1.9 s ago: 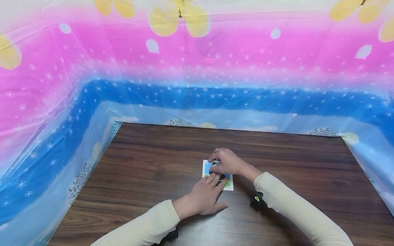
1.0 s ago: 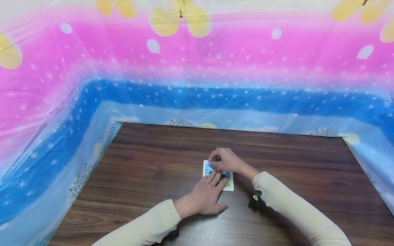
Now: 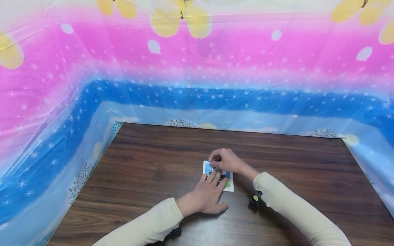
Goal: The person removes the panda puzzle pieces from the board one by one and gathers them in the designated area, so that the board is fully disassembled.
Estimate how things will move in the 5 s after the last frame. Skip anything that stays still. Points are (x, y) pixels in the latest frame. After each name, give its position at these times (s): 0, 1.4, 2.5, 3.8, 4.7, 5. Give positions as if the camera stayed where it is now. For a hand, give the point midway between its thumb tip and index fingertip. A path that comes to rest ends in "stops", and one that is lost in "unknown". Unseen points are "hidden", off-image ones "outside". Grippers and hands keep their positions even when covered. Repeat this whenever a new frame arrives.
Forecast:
blue sky corner puzzle piece: (209, 167) (234, 161) (253, 165) hidden hidden hidden
right hand: (205, 161) (227, 155) (245, 159) (212, 159) (207, 164) (207, 164)

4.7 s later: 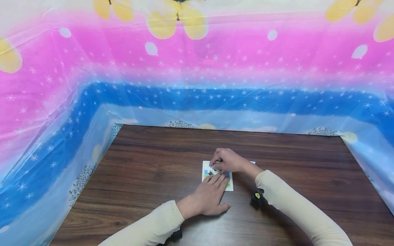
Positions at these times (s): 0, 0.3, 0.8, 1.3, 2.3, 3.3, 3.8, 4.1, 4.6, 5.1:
white panda face puzzle piece: (216, 167) (216, 168) (215, 167) (219, 164) (262, 164) stops
right hand: (206, 164) (207, 164) (207, 161) (216, 158) (256, 159) (256, 161) (251, 156) (240, 156) (224, 158) (218, 162)

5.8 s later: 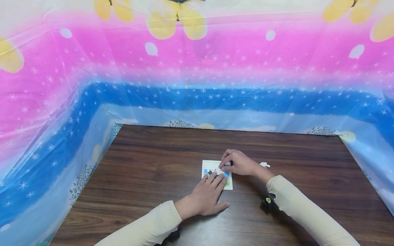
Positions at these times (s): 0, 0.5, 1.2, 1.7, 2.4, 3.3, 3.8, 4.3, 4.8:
panda ear corner puzzle piece: (225, 167) (224, 167) (226, 163) (244, 160) (276, 162) (277, 165) stops
right hand: (215, 166) (216, 164) (221, 159) (236, 155) (266, 157) (268, 161) (262, 153) (236, 156) (214, 161)

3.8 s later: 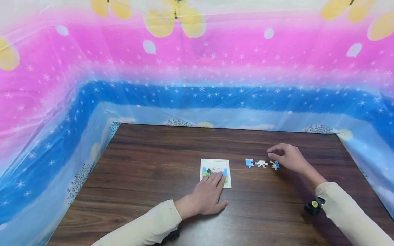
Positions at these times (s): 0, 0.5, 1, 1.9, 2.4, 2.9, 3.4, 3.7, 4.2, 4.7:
blue and green bamboo puzzle piece: (206, 172) (206, 172) (206, 172) (206, 171) (207, 171) (207, 171) (207, 171) (207, 170) (218, 164) (238, 166)
right hand: (260, 152) (234, 154) (213, 159) (201, 165) (201, 166) (201, 166) (201, 166) (202, 165) (213, 159) (232, 161)

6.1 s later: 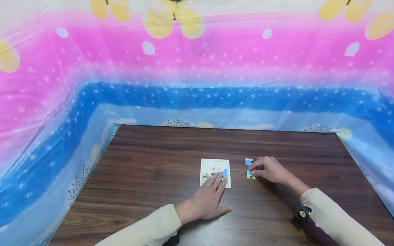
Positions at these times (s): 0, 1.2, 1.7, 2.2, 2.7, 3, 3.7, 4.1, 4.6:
black and white panda body puzzle piece: (216, 172) (216, 172) (216, 172) (216, 172) (216, 173) (216, 173) (215, 172) (221, 165) (250, 169)
right hand: (243, 169) (230, 162) (217, 162) (212, 163) (209, 167) (208, 167) (209, 165) (218, 157) (244, 160)

